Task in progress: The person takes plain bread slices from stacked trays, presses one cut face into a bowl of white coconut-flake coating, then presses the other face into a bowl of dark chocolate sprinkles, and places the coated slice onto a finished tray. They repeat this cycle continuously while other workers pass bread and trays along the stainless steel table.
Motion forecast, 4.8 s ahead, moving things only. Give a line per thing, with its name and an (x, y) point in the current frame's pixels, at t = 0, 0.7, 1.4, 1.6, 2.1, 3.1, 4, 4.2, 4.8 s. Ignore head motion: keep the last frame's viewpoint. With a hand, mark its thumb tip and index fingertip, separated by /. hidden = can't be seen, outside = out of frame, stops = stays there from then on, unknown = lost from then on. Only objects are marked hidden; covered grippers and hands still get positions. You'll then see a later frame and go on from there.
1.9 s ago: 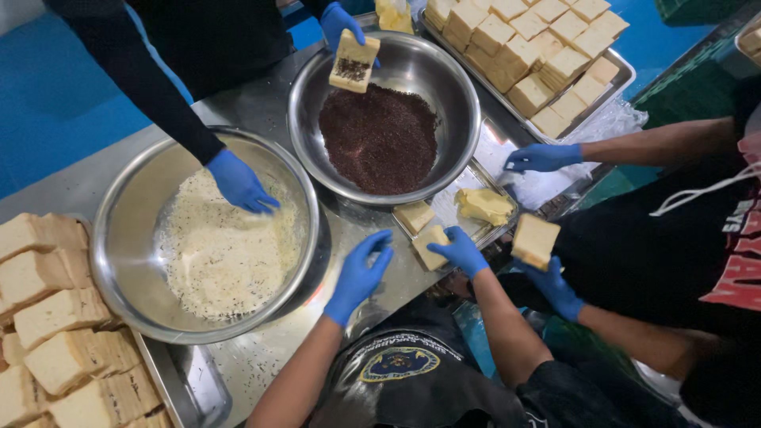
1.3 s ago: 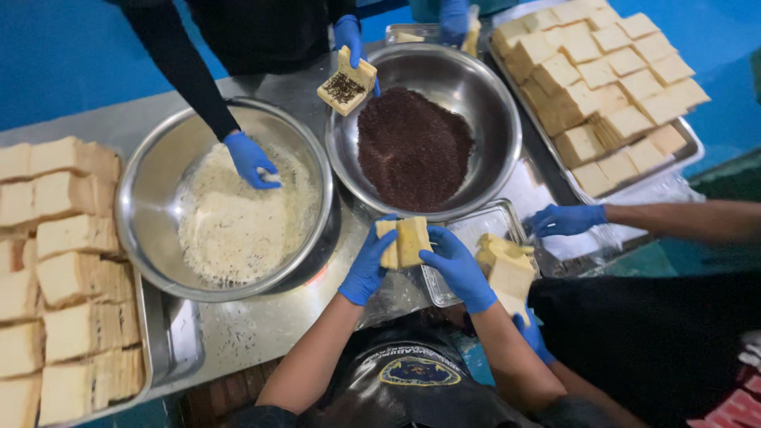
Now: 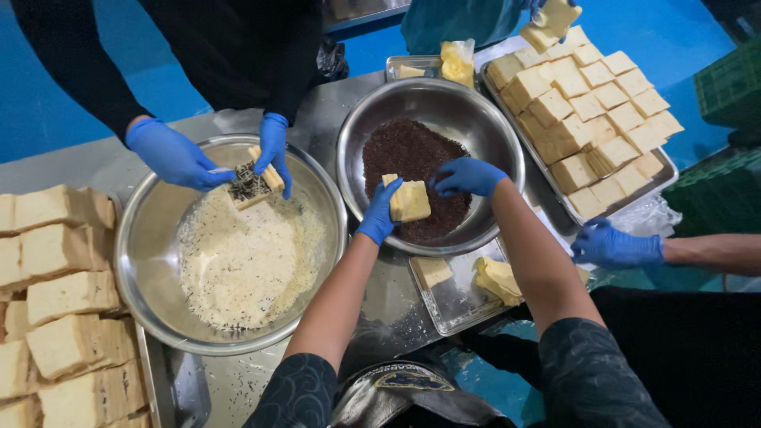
white bread sandwich: (408, 200) (410, 200) (410, 200) (392, 206) (227, 277) (269, 249) stops
left hand: (400, 175)/(401, 172) (401, 176)/(403, 176) (397, 177)/(403, 176) (372, 186)/(382, 185) (216, 286)/(198, 269) (237, 243)/(243, 235) (231, 242)/(237, 237) (232, 243)/(238, 237) (256, 238)/(240, 235)
right hand: (437, 187)/(430, 185) (429, 189)/(424, 188) (424, 181)/(419, 180) (441, 190)/(446, 169) (300, 260)/(287, 222) (262, 233)/(256, 227) (266, 240)/(258, 240) (261, 232)/(252, 233) (289, 242)/(283, 234)

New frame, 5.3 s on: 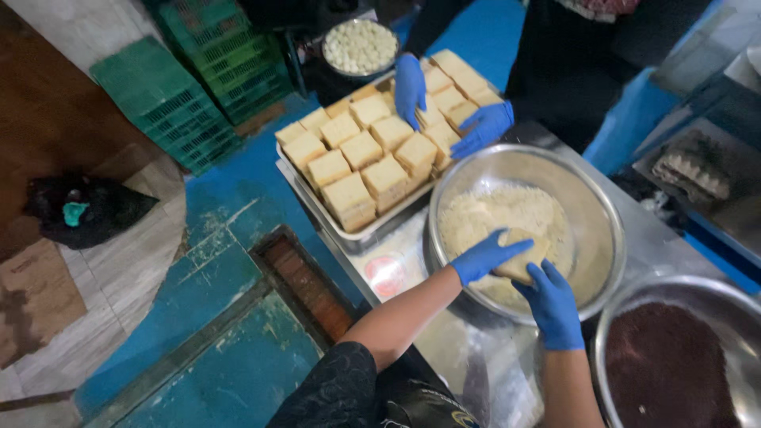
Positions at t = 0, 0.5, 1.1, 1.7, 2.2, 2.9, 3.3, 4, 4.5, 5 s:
white bread sandwich: (518, 256) (340, 146) (295, 140) (293, 131) stops
white bread sandwich: hidden hidden hidden hidden hidden outside outside (570, 363) (624, 376) (630, 389)
left hand: (528, 244)/(516, 229) (344, 150)/(343, 147) (294, 137)/(296, 137) (298, 131)/(291, 110) (355, 127)/(354, 110) (532, 398)/(554, 387) outside (574, 333)/(585, 346) (656, 355)/(653, 365) (674, 371)/(665, 386)
right hand: (532, 268)/(533, 258) (517, 234)/(513, 222) (503, 231)/(499, 225) (515, 254)/(511, 247) (573, 383)/(578, 371) outside outside (604, 378)/(615, 366) (678, 410)/(669, 400) (669, 414)/(661, 403)

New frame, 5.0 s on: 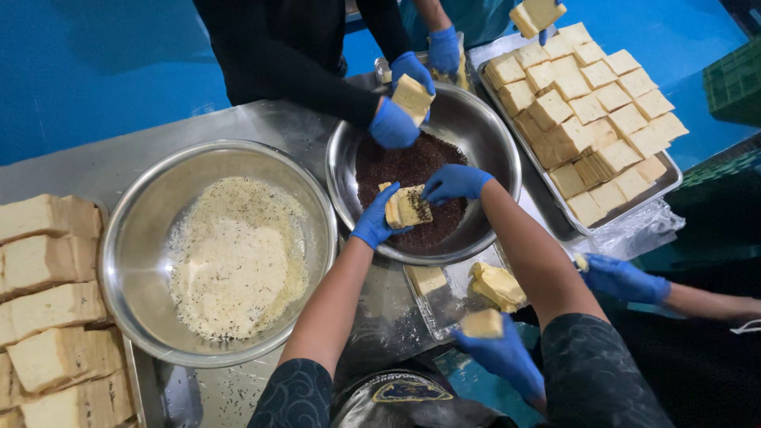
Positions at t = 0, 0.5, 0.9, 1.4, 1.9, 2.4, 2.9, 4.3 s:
white bread sandwich: (408, 206) (408, 207) (407, 207) (283, 225) (212, 272) (246, 259) (250, 259) (256, 271)
left hand: (398, 181)/(410, 187) (397, 182)/(407, 188) (397, 181)/(409, 187) (279, 238)/(264, 202) (167, 279)/(184, 260) (210, 252)/(225, 244) (211, 250)/(230, 241) (246, 251)/(206, 224)
right hand: (428, 200)/(420, 198) (415, 194)/(410, 192) (415, 194)/(409, 189) (340, 243)/(337, 231) (286, 298)/(284, 271) (246, 240)/(244, 227) (242, 239)/(237, 231) (252, 272)/(257, 252)

